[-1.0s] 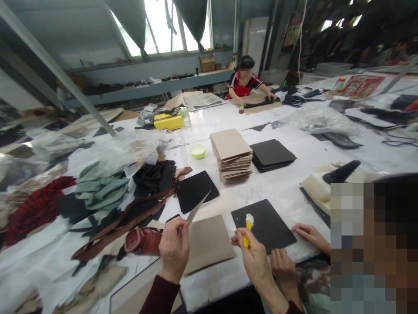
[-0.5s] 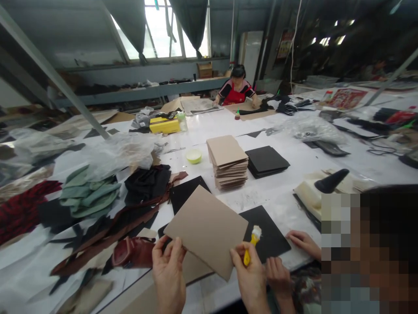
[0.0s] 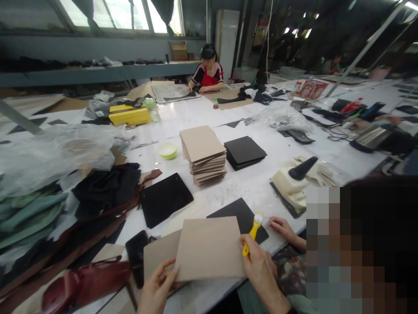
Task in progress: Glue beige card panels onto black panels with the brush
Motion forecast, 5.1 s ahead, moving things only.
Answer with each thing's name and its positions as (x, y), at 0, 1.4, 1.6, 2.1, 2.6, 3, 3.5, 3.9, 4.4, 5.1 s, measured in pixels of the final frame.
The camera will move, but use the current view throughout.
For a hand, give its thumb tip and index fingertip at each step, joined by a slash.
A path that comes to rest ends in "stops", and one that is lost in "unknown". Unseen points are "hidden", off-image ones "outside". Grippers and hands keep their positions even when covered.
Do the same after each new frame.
yellow-handled glue brush: hidden (261, 207) (261, 207) (261, 206) (261, 205) (261, 204) (261, 204) (261, 203) (262, 204) (264, 199)
beige card panel: (210, 249) (233, 223) (233, 223) (234, 223) (234, 223) (234, 222) (235, 221) stops
left hand: (179, 267)/(177, 263) (216, 238)/(220, 243) (216, 238)/(220, 242) (217, 237)/(221, 242) (218, 237)/(222, 242) (219, 237)/(222, 241) (219, 238)/(221, 240) (220, 238)/(222, 241) (222, 231)/(224, 228) (244, 234)/(239, 218)

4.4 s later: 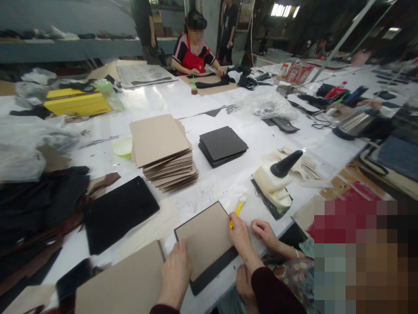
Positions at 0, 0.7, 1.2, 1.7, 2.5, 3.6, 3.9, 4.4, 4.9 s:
yellow-handled glue brush: (238, 210) (237, 209) (171, 238) (216, 213) (203, 212) (182, 212) (166, 212) (157, 208) (166, 211)
translucent white strip: hidden hidden hidden hidden (129, 236) (137, 234) (133, 224) (86, 245) outside
left hand: (184, 255)/(189, 248) (212, 255)/(208, 234) (208, 251)/(206, 231) (204, 254)/(204, 235) (145, 225)/(148, 225) (139, 232)/(142, 234) (134, 231)/(136, 233) unknown
right hand: (233, 222)/(229, 222) (231, 217)/(229, 204) (181, 237)/(177, 245) (213, 215)/(212, 218) (197, 220)/(202, 204) (176, 230)/(182, 220) (234, 225)/(238, 235) (211, 227)/(209, 230) (145, 223)/(154, 220)

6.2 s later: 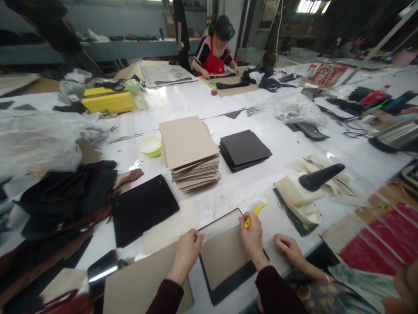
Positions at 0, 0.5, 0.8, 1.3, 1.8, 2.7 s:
left hand: (202, 234)/(200, 242) (200, 232)/(199, 241) (200, 232)/(198, 240) (201, 232)/(199, 240) (207, 242)/(221, 229) (199, 257)/(207, 246)
right hand: (242, 217)/(243, 219) (240, 215)/(241, 216) (240, 214)/(241, 216) (241, 215)/(242, 216) (246, 214)/(246, 209) (243, 217)/(242, 213)

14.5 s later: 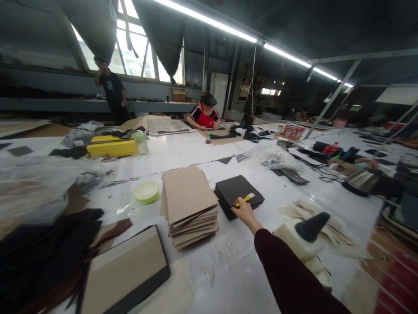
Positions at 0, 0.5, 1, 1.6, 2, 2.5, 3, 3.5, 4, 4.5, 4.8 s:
yellow-handled glue brush: (244, 201) (242, 198) (242, 198) (257, 214) (261, 230) (252, 262) outside outside outside outside hidden
black panel: (239, 191) (239, 192) (239, 192) (241, 198) (247, 220) outside stops
right hand: (234, 208)/(235, 205) (235, 212)/(235, 208) (240, 209)/(236, 208) (246, 223)/(246, 223) (250, 240)/(252, 243) (247, 265)/(243, 240) outside outside outside outside unknown

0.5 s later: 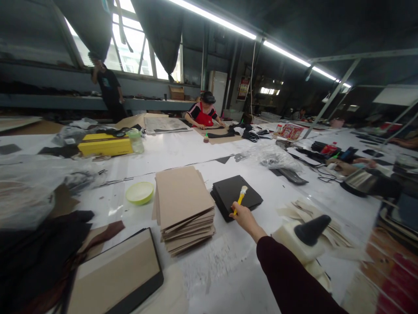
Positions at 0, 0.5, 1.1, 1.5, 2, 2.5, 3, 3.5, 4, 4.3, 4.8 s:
yellow-handled glue brush: (240, 200) (240, 199) (255, 217) (260, 235) (250, 276) outside outside outside hidden hidden outside
black panel: (237, 193) (237, 193) (238, 199) (245, 221) outside stops
right hand: (232, 214)/(233, 210) (238, 211)/(234, 210) (244, 227)/(243, 226) (247, 247)/(250, 250) (244, 281)/(240, 249) outside outside outside unknown

